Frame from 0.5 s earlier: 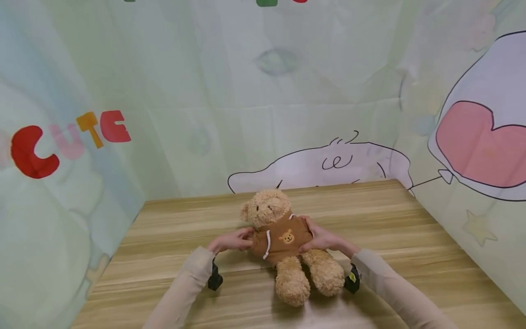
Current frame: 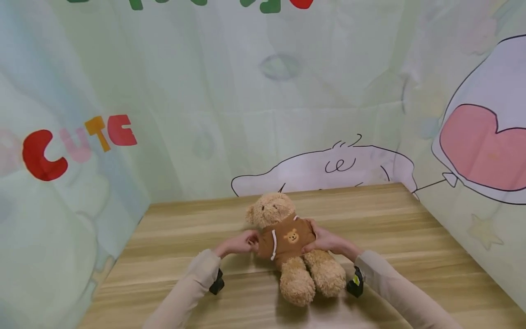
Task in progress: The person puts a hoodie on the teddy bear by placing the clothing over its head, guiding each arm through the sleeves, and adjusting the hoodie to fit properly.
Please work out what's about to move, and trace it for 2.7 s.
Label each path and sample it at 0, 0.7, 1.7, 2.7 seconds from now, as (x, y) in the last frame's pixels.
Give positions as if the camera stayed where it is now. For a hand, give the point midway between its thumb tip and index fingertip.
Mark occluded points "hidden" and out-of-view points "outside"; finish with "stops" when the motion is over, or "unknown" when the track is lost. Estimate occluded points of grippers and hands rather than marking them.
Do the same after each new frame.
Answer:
left hand: (250, 246) (257, 245) (258, 245) (255, 226)
right hand: (292, 234) (291, 231) (294, 233) (298, 225)

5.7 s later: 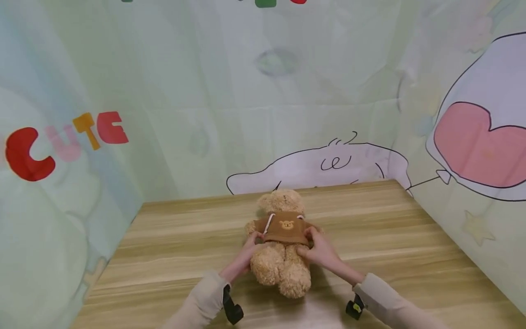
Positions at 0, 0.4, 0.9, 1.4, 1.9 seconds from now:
left hand: (258, 238) (262, 239) (260, 225) (264, 220) unknown
right hand: (290, 240) (293, 235) (294, 217) (293, 214) unknown

